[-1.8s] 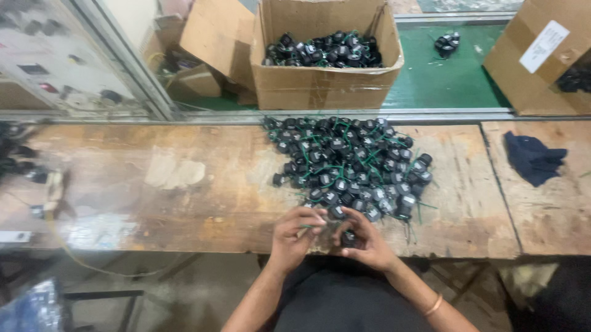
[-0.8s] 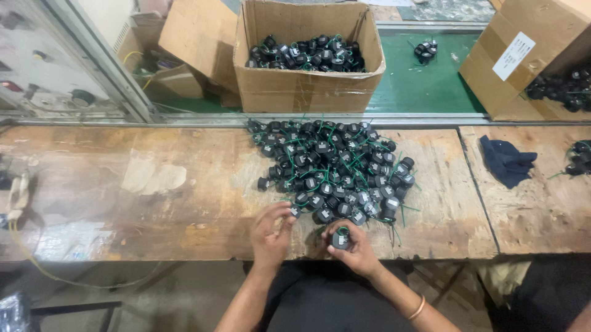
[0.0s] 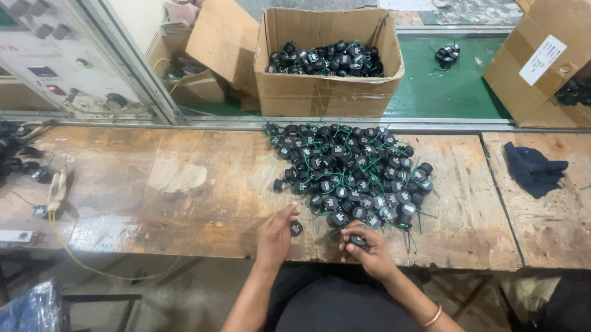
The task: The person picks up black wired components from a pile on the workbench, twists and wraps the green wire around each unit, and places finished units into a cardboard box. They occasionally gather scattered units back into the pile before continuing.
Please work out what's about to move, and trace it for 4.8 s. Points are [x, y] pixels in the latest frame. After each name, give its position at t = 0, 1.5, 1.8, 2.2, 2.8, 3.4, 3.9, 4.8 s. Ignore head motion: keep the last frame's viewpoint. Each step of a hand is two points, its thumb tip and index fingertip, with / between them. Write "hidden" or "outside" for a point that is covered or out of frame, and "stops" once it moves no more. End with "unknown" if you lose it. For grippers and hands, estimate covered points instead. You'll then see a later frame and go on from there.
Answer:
bunch of black wired components: [356, 241] [356, 252] [356, 247] [354, 251] [347, 256] [359, 236] stops
black component with green wire: hidden [298, 199] [282, 210] [343, 246] hidden hidden hidden hidden
black component with green wire: hidden [310, 210] [310, 210] [310, 210] [310, 210] [285, 218] [348, 244] hidden
left hand: [287, 219]/[294, 203] [298, 195]/[300, 191] [277, 205]/[281, 199] [339, 233]/[348, 229] [311, 224]/[303, 223] [289, 223]/[283, 209] [332, 236]/[337, 235] [345, 240]/[354, 237]
right hand: [348, 246]/[343, 234] [338, 263]/[341, 251] [341, 258]/[334, 231] [336, 259]/[336, 231] [333, 270]/[336, 245] [362, 245]/[351, 227] [356, 243]/[348, 220] [352, 238]/[346, 217]

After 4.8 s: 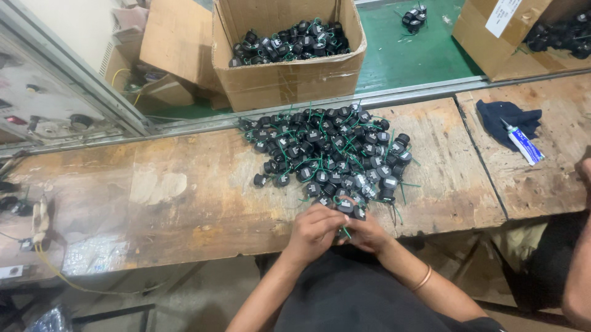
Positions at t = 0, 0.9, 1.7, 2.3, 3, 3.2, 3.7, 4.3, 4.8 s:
bunch of black wired components: [347, 214] [344, 125] hidden hidden hidden hidden hidden hidden hidden
black component with green wire: [260, 180] [260, 180] [325, 220] [335, 231] [336, 231] [334, 232] [338, 233] [339, 227] hidden
left hand: [336, 221]/[344, 217] [262, 189]/[253, 178] [319, 214]/[328, 206] [326, 231]/[328, 226] [284, 185]/[278, 179] [283, 189]/[277, 182] [294, 192]/[281, 178] [297, 213]/[296, 205] [335, 231]/[335, 225]
right hand: [345, 218]/[337, 198] [333, 133]/[341, 108] [328, 239]/[318, 204] [324, 242]/[320, 227] [322, 241]/[324, 227] [329, 239]/[321, 225] [328, 239]/[324, 231] [330, 239]/[324, 212] [331, 237]/[328, 219]

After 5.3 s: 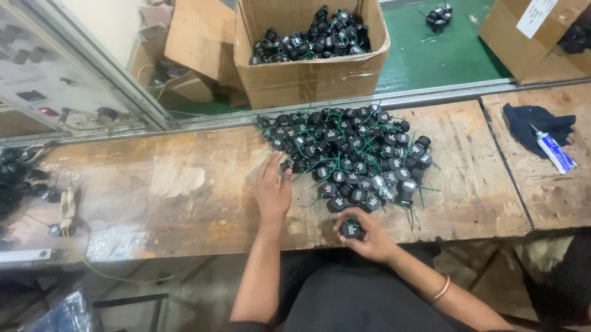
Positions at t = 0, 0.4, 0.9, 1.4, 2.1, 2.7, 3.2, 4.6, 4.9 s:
bunch of black wired components: [351, 228] [359, 223] [357, 221] [359, 233] [353, 233] [367, 229] [363, 233] [375, 220] [374, 220]
black component with green wire: [285, 166] [276, 194] hidden hidden hidden hidden hidden hidden hidden
black component with green wire: hidden [294, 185] [294, 185] [294, 185] [294, 185] [283, 200] [356, 230] hidden hidden
left hand: [292, 175]/[284, 161] [289, 196]/[277, 186] [310, 203]/[311, 201] [353, 227]/[365, 218] [327, 217]/[318, 209] [284, 204]/[281, 193] [357, 216]/[359, 210] [304, 157]/[293, 147] [310, 164]/[305, 150]
right hand: [342, 239]/[339, 221] [346, 230]/[341, 218] [343, 232]/[342, 208] [342, 237]/[340, 218] [345, 250]/[346, 231] [351, 240]/[349, 227] [345, 242]/[349, 212] [369, 230]/[363, 215] [367, 231]/[360, 216]

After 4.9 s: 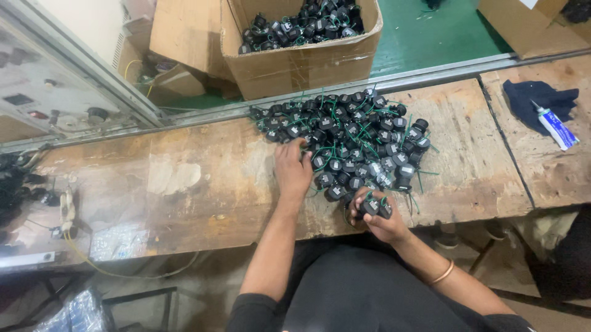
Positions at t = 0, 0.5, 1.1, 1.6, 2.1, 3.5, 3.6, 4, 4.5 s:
bunch of black wired components: [374, 207] [369, 203] [370, 208] [375, 199] [366, 202] [360, 87] [347, 15] hidden hidden
black component with green wire: [301, 151] [357, 210] hidden hidden hidden hidden hidden hidden hidden
bunch of black wired components: hidden hidden hidden hidden hidden hidden hidden [316, 184] [363, 208]
left hand: [307, 154]/[302, 139] [355, 197]/[353, 189] [360, 204]/[347, 199] [286, 166]/[284, 162] [332, 194]/[335, 192] [313, 178]/[305, 168] [316, 179]/[312, 172] [310, 182]/[312, 175] [358, 199]/[357, 192]
right hand: [367, 218]/[360, 204] [365, 209]/[357, 188] [354, 221]/[359, 197] [382, 204]/[372, 184] [369, 213]/[368, 188] [354, 97]/[359, 70] [347, 9]/outside [358, 164]/[342, 129] [357, 216]/[351, 198]

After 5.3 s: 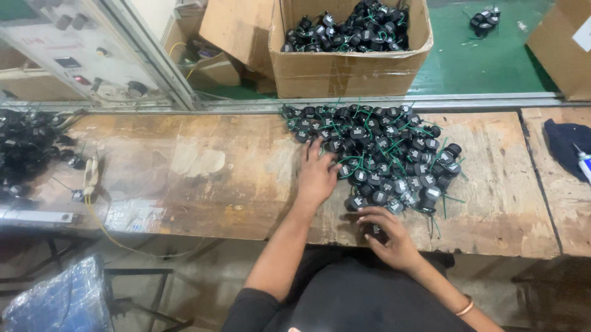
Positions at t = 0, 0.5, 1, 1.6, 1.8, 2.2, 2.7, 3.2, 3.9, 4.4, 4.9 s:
black component with green wire: hidden [315, 165] [311, 179] hidden hidden hidden hidden hidden hidden hidden hidden
black component with green wire: hidden hidden hidden hidden hidden hidden hidden hidden [304, 151] [369, 224] hidden
left hand: [337, 165]/[333, 156] [321, 171]/[311, 157] [320, 180]/[316, 175] [376, 241]/[386, 230] [364, 236]/[375, 228] [374, 222]/[373, 218] [364, 196]/[363, 180] [312, 137]/[310, 116] [286, 163]/[280, 155] [353, 223]/[363, 218] [273, 182]/[275, 178]
right hand: [370, 237]/[364, 221] [366, 239]/[360, 231] [373, 237]/[370, 226] [371, 231]/[364, 216] [368, 227]/[365, 213] [370, 240]/[369, 213] [370, 228]/[377, 217] [360, 239]/[355, 230] [362, 236]/[359, 214] [358, 236]/[364, 211] [361, 244]/[372, 231]

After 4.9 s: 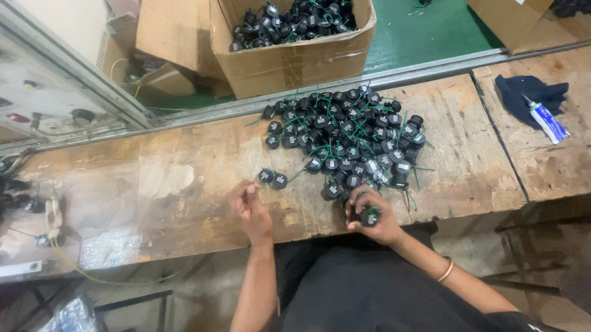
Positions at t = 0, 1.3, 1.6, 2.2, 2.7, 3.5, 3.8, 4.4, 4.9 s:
bunch of black wired components: [368, 216] [362, 224] [366, 226] [360, 228] [332, 36] hidden hidden hidden hidden
black component with green wire: [279, 181] [279, 181] [279, 181] [279, 181] [290, 185] [344, 209] [338, 220] [348, 219] [353, 213]
black component with green wire: hidden hidden hidden hidden hidden [312, 166] [312, 166] [308, 176] [288, 184]
left hand: [251, 185]/[253, 181] [355, 213]/[350, 207] [358, 223]/[357, 216] [341, 225]/[333, 217] [301, 182]/[294, 167] [338, 196]/[342, 192] [335, 212]/[323, 207] [313, 184]/[307, 171] [307, 191]/[287, 180]
right hand: [348, 228]/[357, 213] [350, 245]/[338, 220] [348, 244]/[342, 213] [350, 249]/[343, 229] [320, 39]/[323, 14] [336, 220]/[330, 196] [336, 227]/[332, 210] [340, 227]/[328, 212] [340, 226]/[333, 203]

